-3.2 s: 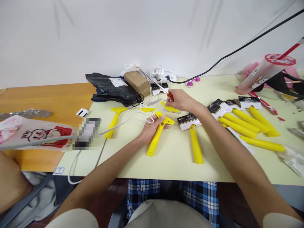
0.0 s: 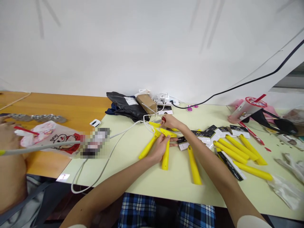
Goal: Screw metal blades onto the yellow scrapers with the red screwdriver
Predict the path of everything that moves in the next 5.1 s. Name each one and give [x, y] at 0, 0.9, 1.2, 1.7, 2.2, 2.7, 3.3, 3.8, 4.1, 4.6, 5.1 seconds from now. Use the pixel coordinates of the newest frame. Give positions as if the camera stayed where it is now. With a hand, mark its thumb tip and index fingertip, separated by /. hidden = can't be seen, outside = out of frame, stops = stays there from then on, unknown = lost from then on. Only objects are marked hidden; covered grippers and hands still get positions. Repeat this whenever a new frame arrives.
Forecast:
red-handled screwdriver: hidden [176, 114] [170, 118] [169, 120] [167, 121] [169, 120] [169, 121] [170, 120] [170, 120] [171, 120] [191, 122]
yellow scraper: [166, 151] [169, 153] [169, 156] [167, 154] [168, 156] [171, 153] [170, 153] [171, 154] [171, 153] [170, 151] [174, 150]
yellow scraper clamp plate: hidden [180, 134] [178, 139] [173, 137] [174, 138] [170, 134] [170, 135] [171, 135] [171, 135] [169, 133] [177, 133]
left hand: [171, 134]/[171, 134] [174, 136]/[174, 137] [177, 138]/[178, 140] [175, 136]/[176, 138] [175, 136]/[175, 139] [174, 135]/[173, 136] [173, 134]/[174, 137] [174, 137]/[176, 137] [175, 137]/[175, 137] [174, 135]/[172, 133] [150, 126]/[151, 124]

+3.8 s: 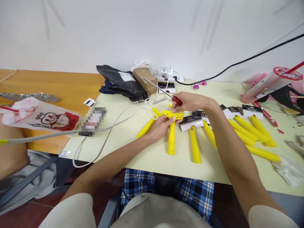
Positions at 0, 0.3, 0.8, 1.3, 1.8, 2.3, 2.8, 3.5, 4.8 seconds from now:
red-handled screwdriver: [173, 98] [172, 98] [174, 96] [200, 98] [199, 110] [188, 115] [187, 115] stops
yellow scraper: [171, 134] [172, 134] [170, 130] [173, 127] [173, 133] [168, 141] [168, 142] [168, 142] [172, 144]
yellow scraper clamp plate: [173, 115] [172, 114] [170, 111] [179, 110] [177, 115] [166, 120] [165, 120] [169, 123] [169, 124]
left hand: [177, 117]/[178, 117] [178, 116]/[177, 117] [176, 114]/[174, 112] [150, 105]/[150, 103] [147, 107]/[149, 108] [148, 108]/[148, 109] [147, 106]/[148, 108] [163, 119]/[165, 121] [163, 119]/[166, 120]
right hand: [174, 113]/[177, 107] [175, 113]/[177, 108] [172, 114]/[179, 106] [182, 113]/[195, 110] [181, 117]/[194, 118] [173, 123]/[186, 124] [172, 122]/[184, 124] stops

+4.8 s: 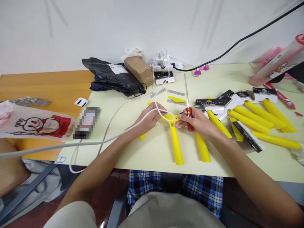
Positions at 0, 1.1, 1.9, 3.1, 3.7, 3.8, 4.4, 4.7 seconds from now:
red-handled screwdriver: [188, 107] [185, 109] [190, 107] [207, 103] [218, 98] [219, 97] [211, 89] [178, 87]
yellow scraper: [175, 139] [171, 140] [173, 136] [177, 124] [176, 114] [173, 117] [154, 113] [150, 109]
yellow scraper clamp plate: [170, 118] [167, 119] [171, 115] [181, 103] [186, 97] [184, 94] [165, 93] [158, 89]
left hand: [163, 113]/[167, 114] [165, 111]/[165, 113] [164, 115]/[164, 112] [183, 120]/[184, 106] [186, 110]/[188, 97] [186, 107]/[182, 96] [160, 102]/[158, 94] unknown
right hand: [175, 116]/[185, 116] [171, 116]/[183, 118] [177, 113]/[186, 115] [191, 102]/[199, 107] [202, 96]/[206, 104] [205, 94]/[206, 103] [196, 90]/[207, 100] [175, 95]/[181, 92]

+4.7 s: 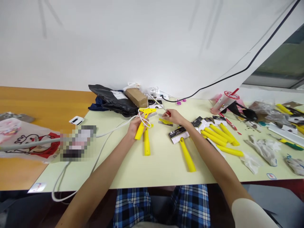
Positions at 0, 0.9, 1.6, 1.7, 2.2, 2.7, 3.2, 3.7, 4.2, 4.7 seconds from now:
red-handled screwdriver: [166, 112] [149, 110] [151, 107] [154, 104] [160, 95] [152, 104] [151, 105] [153, 102] [154, 104] [156, 103]
yellow scraper: [145, 128] [136, 121] [136, 121] [137, 122] [141, 124] stops
yellow scraper clamp plate: [152, 113] [140, 106] [140, 106] [141, 106] [147, 110] stops
right hand: [164, 117]/[168, 116] [147, 115]/[150, 115] [150, 114]/[153, 112] [152, 112]/[156, 110] [152, 104]/[162, 102] [152, 110]/[154, 111] [153, 111]/[156, 110] [153, 110]/[156, 109] [155, 113]/[159, 109] [157, 112]/[161, 107]

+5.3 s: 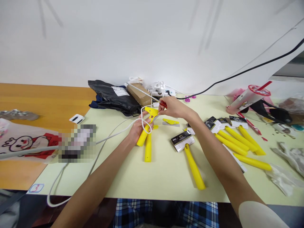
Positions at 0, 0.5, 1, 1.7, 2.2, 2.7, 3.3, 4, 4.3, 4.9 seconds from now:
red-handled screwdriver: [160, 101] [160, 104] [160, 104] [161, 102] [162, 102] [170, 93] [193, 78] [169, 93] [166, 99] [164, 101]
yellow scraper clamp plate: [152, 111] [153, 112] [152, 111] [152, 111] [153, 111] [154, 113] stops
right hand: [161, 113]/[165, 110] [162, 113]/[166, 111] [159, 113]/[165, 111] [159, 112]/[165, 110] [159, 112]/[165, 110] [171, 96]/[173, 99] [186, 82]/[197, 51] [164, 99]/[173, 74] [158, 109]/[170, 83] [158, 108]/[160, 84]

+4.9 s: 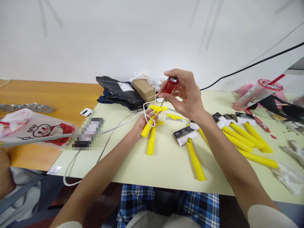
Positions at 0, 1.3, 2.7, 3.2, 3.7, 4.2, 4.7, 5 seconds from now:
red-handled screwdriver: [167, 92] [173, 86] [177, 83] [176, 84] [175, 88] [176, 89] [176, 86] [175, 80]
yellow scraper clamp plate: [158, 108] [159, 108] [158, 108] [157, 107] [155, 106] [156, 106] [154, 106] [153, 105]
right hand: [161, 99]/[163, 75] [165, 92]/[172, 67] [174, 85]/[176, 63] [174, 85]/[171, 63] [173, 87]/[170, 67] [173, 87]/[170, 70] [174, 86]/[171, 67] [175, 87]/[175, 64]

